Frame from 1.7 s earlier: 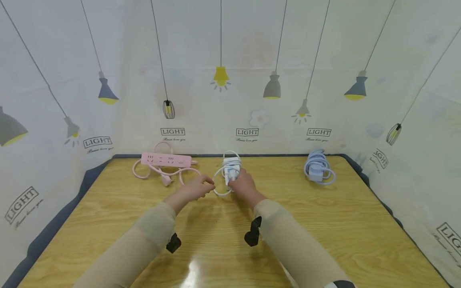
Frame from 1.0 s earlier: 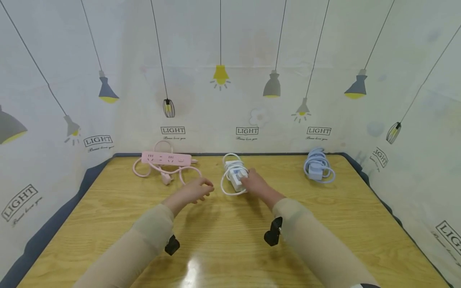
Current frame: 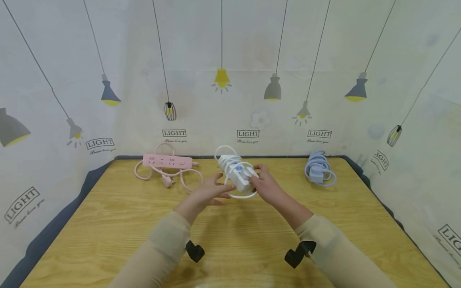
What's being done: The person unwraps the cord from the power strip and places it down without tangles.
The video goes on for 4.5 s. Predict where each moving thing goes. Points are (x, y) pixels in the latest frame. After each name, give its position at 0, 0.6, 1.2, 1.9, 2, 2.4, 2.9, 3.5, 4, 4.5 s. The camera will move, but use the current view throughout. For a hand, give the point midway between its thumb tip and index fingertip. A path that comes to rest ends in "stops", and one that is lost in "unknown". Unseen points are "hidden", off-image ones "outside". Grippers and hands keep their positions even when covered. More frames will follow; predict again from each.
white power strip with blue sockets: (236, 170) (233, 169) (226, 173) (225, 171) (224, 171) (225, 170) (227, 169) (227, 167) (227, 169) (223, 170)
left hand: (229, 177) (229, 165) (224, 163) (223, 160) (223, 161) (224, 158) (226, 158) (225, 157) (224, 157) (219, 158)
right hand: (251, 172) (247, 171) (238, 175) (237, 170) (237, 170) (239, 167) stops

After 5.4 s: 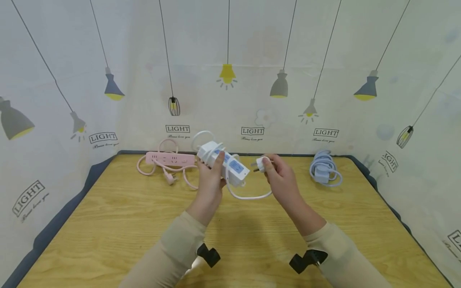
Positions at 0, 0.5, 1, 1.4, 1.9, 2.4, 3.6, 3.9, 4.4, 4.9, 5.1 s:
white power strip with blue sockets: (223, 163) (214, 160) (213, 147) (216, 140) (224, 152) (230, 157) (227, 149) (226, 150) (220, 145) (213, 151) (213, 154)
left hand: (216, 150) (206, 146) (204, 131) (206, 124) (216, 135) (221, 139) (221, 136) (217, 135) (212, 137) (207, 141) (206, 144)
right hand: (262, 157) (272, 158) (270, 167) (264, 176) (260, 167) (254, 173) (247, 184) (250, 184) (256, 185) (272, 172) (280, 161)

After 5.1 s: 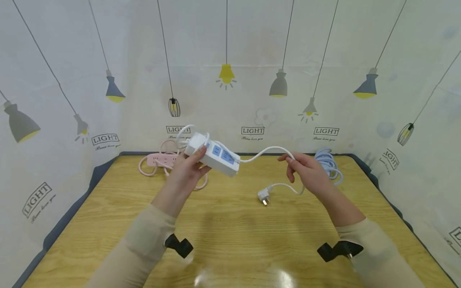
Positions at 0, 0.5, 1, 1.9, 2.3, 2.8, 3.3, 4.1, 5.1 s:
white power strip with blue sockets: (212, 154) (209, 155) (211, 151) (222, 151) (216, 145) (205, 149) (201, 157) (203, 161) (226, 184)
left hand: (206, 144) (200, 142) (199, 139) (212, 141) (206, 136) (195, 137) (194, 143) (195, 139) (226, 163)
right hand: (279, 160) (284, 152) (274, 167) (256, 158) (249, 178) (256, 181) (285, 154) (278, 162) (241, 178)

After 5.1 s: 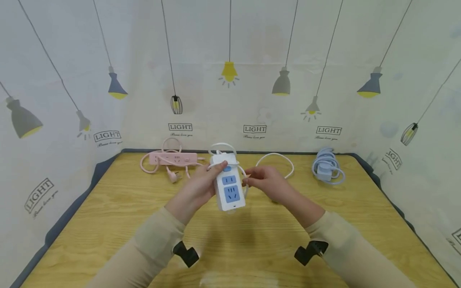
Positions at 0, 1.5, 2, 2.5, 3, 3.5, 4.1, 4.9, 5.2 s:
white power strip with blue sockets: (228, 182) (228, 201) (214, 186) (203, 182) (207, 199) (204, 210) (189, 195) (167, 172) (182, 175)
left hand: (228, 161) (236, 184) (220, 171) (211, 165) (220, 184) (220, 199) (201, 179) (173, 158) (183, 163)
right hand: (243, 176) (252, 152) (259, 155) (266, 164) (271, 150) (283, 130) (306, 122) (319, 150) (312, 167)

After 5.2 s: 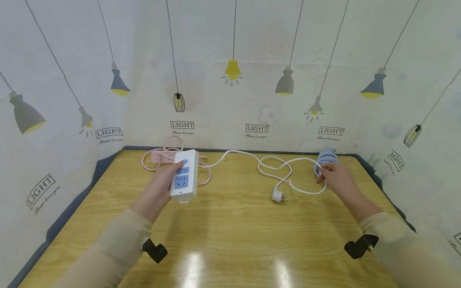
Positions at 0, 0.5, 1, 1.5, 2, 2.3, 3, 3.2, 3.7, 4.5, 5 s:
white power strip with blue sockets: (184, 174) (205, 182) (228, 181) (231, 181) (223, 182) (220, 182) (216, 181) stops
left hand: (185, 162) (203, 171) (222, 172) (225, 171) (220, 173) (217, 170) (220, 160) (224, 158) (247, 163) (273, 181) (268, 180)
right hand: (315, 167) (295, 185) (276, 182) (269, 177) (276, 181) (287, 181) (307, 177) (312, 176) (322, 169) stops

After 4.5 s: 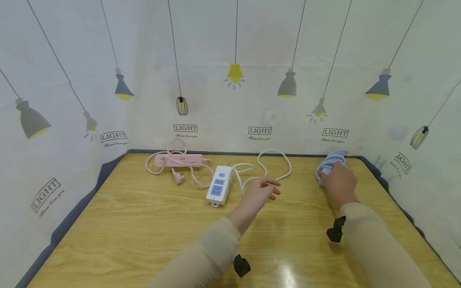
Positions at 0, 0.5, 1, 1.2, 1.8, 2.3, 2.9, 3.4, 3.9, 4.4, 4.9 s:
light blue power strip with wrapped cord: (332, 167) (327, 173) (321, 173) (318, 173) (287, 176) (260, 174) (256, 181) (254, 180) (248, 179) (246, 177) (244, 177)
left hand: (276, 184) (272, 183) (272, 188) (271, 187) (265, 172) (258, 166) (252, 169) (250, 167) (245, 165) stops

